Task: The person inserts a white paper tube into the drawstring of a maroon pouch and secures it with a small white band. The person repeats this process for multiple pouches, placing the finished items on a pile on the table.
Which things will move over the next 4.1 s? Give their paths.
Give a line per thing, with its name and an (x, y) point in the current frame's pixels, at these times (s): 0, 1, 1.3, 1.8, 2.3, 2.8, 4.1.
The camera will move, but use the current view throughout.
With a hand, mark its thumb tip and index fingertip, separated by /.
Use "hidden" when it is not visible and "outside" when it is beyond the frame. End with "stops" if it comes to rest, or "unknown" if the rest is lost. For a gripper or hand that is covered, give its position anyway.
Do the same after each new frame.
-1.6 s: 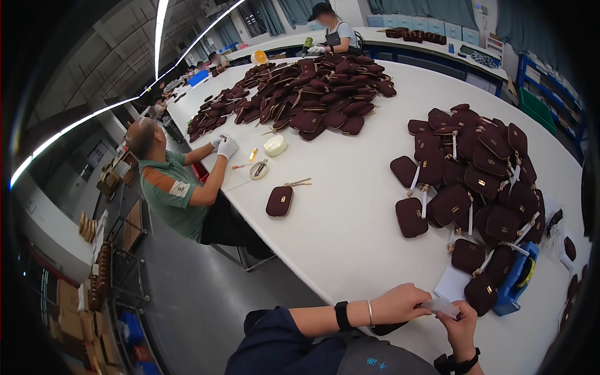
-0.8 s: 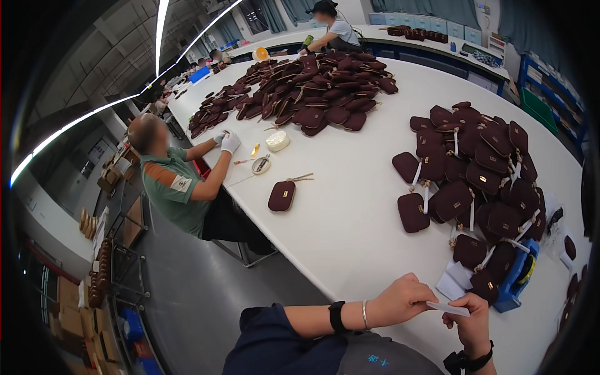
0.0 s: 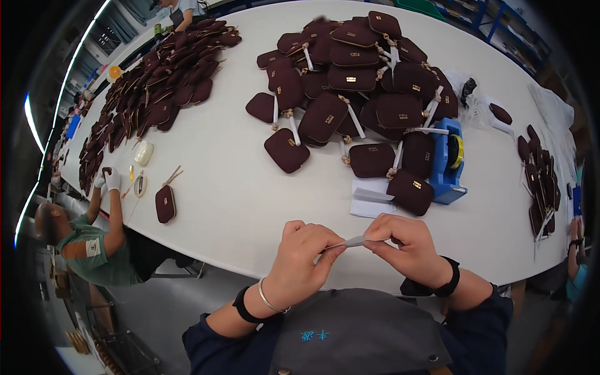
maroon pouch with drawstring: hidden (323, 235) (318, 256) (315, 241) (324, 245) (323, 246) (343, 244)
white paper wrap: (355, 242) (348, 246) (353, 245) (348, 251) (351, 241) (350, 237) (374, 237)
left hand: (338, 251)/(341, 246) (336, 253)/(336, 249) (332, 255)/(332, 252) (339, 257)/(341, 251) (333, 249)/(332, 248) (331, 246)/(330, 248) (365, 239)/(360, 240)
right hand: (369, 248)/(368, 240) (366, 247)/(368, 244) (366, 242)/(368, 247) (362, 249)/(365, 249) (456, 189)/(454, 187) (460, 188)/(458, 190) (391, 236)/(381, 232)

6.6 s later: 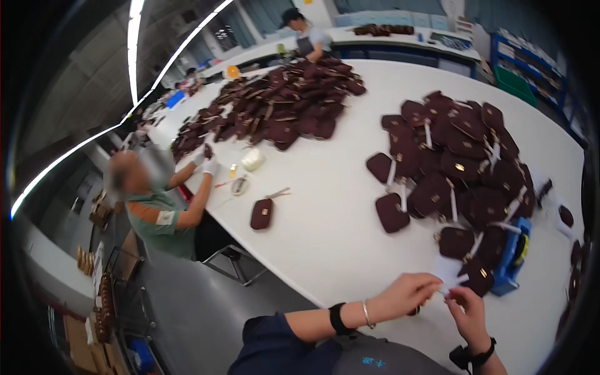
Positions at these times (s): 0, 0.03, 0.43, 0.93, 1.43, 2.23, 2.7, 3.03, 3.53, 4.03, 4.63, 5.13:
maroon pouch with drawstring: (413, 309) (411, 309) (405, 308) (391, 320) (453, 216) stops
white paper wrap: (450, 285) (447, 280) (434, 272) (443, 280) (482, 243) stops
maroon pouch with drawstring: (262, 214) (262, 214) (262, 214) (262, 214) (262, 214) (262, 214) (262, 214) (263, 221) (265, 231) (306, 282) (358, 309) (364, 312)
left hand: (432, 289)/(434, 286) (428, 285)/(432, 282) (424, 277)/(431, 274) (429, 289)/(435, 280) outside outside outside (298, 217)/(298, 205) (270, 212)/(262, 208) (320, 256)/(316, 249) (377, 281)/(382, 279) (387, 282)/(393, 281)
right hand: (447, 305)/(450, 293) (440, 308)/(443, 293) (408, 323)/(421, 280) (405, 313)/(409, 292) (472, 257)/(472, 245) (463, 291)/(461, 286) (460, 297)/(458, 293) (459, 301)/(458, 301) (460, 300)/(463, 293) (433, 286)/(441, 271) (438, 276)/(444, 275) (439, 278)/(446, 274)

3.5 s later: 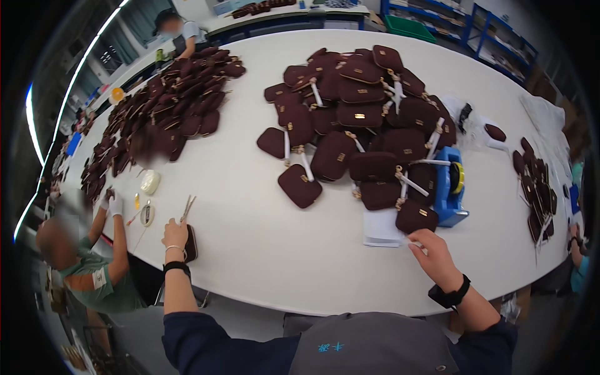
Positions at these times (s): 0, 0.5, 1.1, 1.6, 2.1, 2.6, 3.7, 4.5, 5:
maroon pouch with drawstring: (188, 244) (246, 282) (310, 289) (318, 290) (319, 290) (330, 289) (339, 294) stops
white paper wrap: hidden hidden (377, 230) (377, 230) (379, 229) (361, 248) (396, 245) (385, 257) (386, 261)
left hand: (185, 222)/(177, 221) (249, 250)/(242, 245) (315, 257)/(320, 253) (326, 255)/(332, 251) (334, 252)/(336, 252) (344, 253)/(340, 259) (356, 273)/(358, 263) (361, 274)/(360, 264) (365, 281)/(357, 257)
right hand: (412, 248)/(413, 240) (377, 241)/(380, 225) (378, 230)/(384, 226) (380, 232)/(386, 226) (377, 231)/(384, 229) (375, 256)/(377, 231) (405, 246)/(399, 239) (394, 263)/(387, 252) (395, 267)/(387, 257)

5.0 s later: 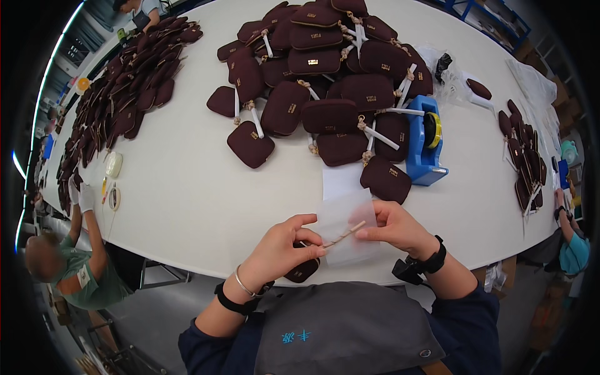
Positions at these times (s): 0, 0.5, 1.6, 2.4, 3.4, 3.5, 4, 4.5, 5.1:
maroon pouch with drawstring: (303, 266) (304, 262) (306, 265) (307, 256) (307, 253) (307, 253) (307, 251) (311, 252) (304, 254)
white paper wrap: (348, 226) (346, 248) (352, 246) (345, 233) (343, 230) (343, 230) (343, 232) (349, 236) (342, 241)
left hand: (323, 250)/(316, 221) (321, 244)/(325, 240) (314, 247)/(320, 242) (312, 239)/(315, 236) (317, 235)/(313, 216) (316, 235)/(313, 215) (318, 236)/(318, 216) (328, 238)/(330, 227) (325, 230)/(327, 231)
right hand: (357, 233)/(348, 221) (371, 231)/(360, 235) (359, 235)/(354, 224) (349, 237)/(345, 220) (347, 232)/(345, 210) (347, 234)/(344, 211) (346, 234)/(343, 213) (351, 237)/(343, 218) (366, 217)/(360, 192)

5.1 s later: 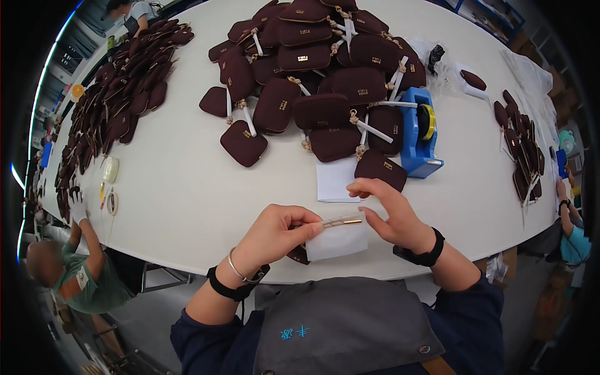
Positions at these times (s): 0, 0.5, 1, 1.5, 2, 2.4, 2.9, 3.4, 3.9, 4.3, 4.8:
maroon pouch with drawstring: (299, 251) (302, 247) (303, 246) hidden hidden hidden hidden hidden (279, 242) (292, 255) (294, 246)
white paper wrap: (337, 236) (342, 239) (330, 213) (339, 222) (340, 209) (333, 212) (344, 221) (336, 222) (328, 229) (329, 229) (327, 239)
left hand: (319, 226)/(321, 227) (319, 228)/(321, 228) (320, 233)/(315, 230) (306, 226)/(314, 223) (314, 226)/(317, 222) (315, 228)/(316, 221) (316, 235)/(315, 230) (309, 239)/(309, 237) (302, 243)/(304, 237) (304, 243)/(303, 240) (311, 247)/(311, 239)
right hand: (361, 211)/(353, 187) (349, 231)/(347, 225) (340, 223)/(345, 217) (343, 215)/(346, 216) (344, 211)/(348, 213) (347, 216)/(348, 216) (352, 223)/(353, 224) (350, 222)/(357, 225) (339, 231)/(335, 224) (341, 230)/(337, 229) (339, 236)/(341, 231)

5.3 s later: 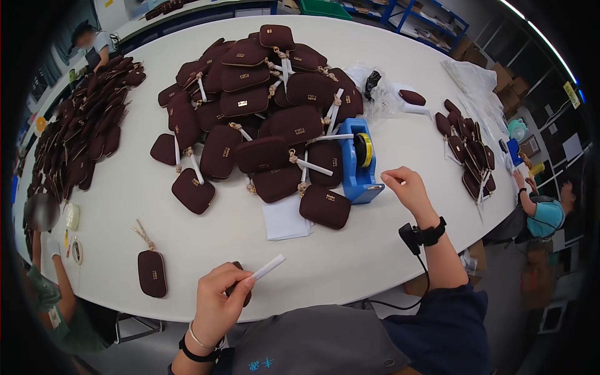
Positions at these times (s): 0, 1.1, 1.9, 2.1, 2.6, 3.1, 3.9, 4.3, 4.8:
maroon pouch with drawstring: (239, 284) (247, 276) (227, 278) (224, 277) hidden hidden (261, 296) (265, 300) (260, 241)
white paper wrap: (268, 267) (283, 256) (293, 264) (289, 263) (301, 263) (296, 263) (253, 253) (250, 289) hidden
left hand: (251, 281)/(252, 280) (263, 271)/(264, 271) (281, 271)/(279, 271) (279, 270)/(277, 270) (280, 272)/(278, 269) (279, 271)/(277, 269) (253, 258)/(255, 241) (231, 268)/(228, 256) (173, 255)/(166, 246)
right hand: (384, 178)/(383, 178) (340, 231)/(337, 236) (293, 262)/(292, 255) (296, 267)/(294, 254) (307, 288)/(300, 274) (303, 259)/(293, 244) (259, 274)/(253, 262) (254, 296)/(246, 251) (259, 225)/(257, 202)

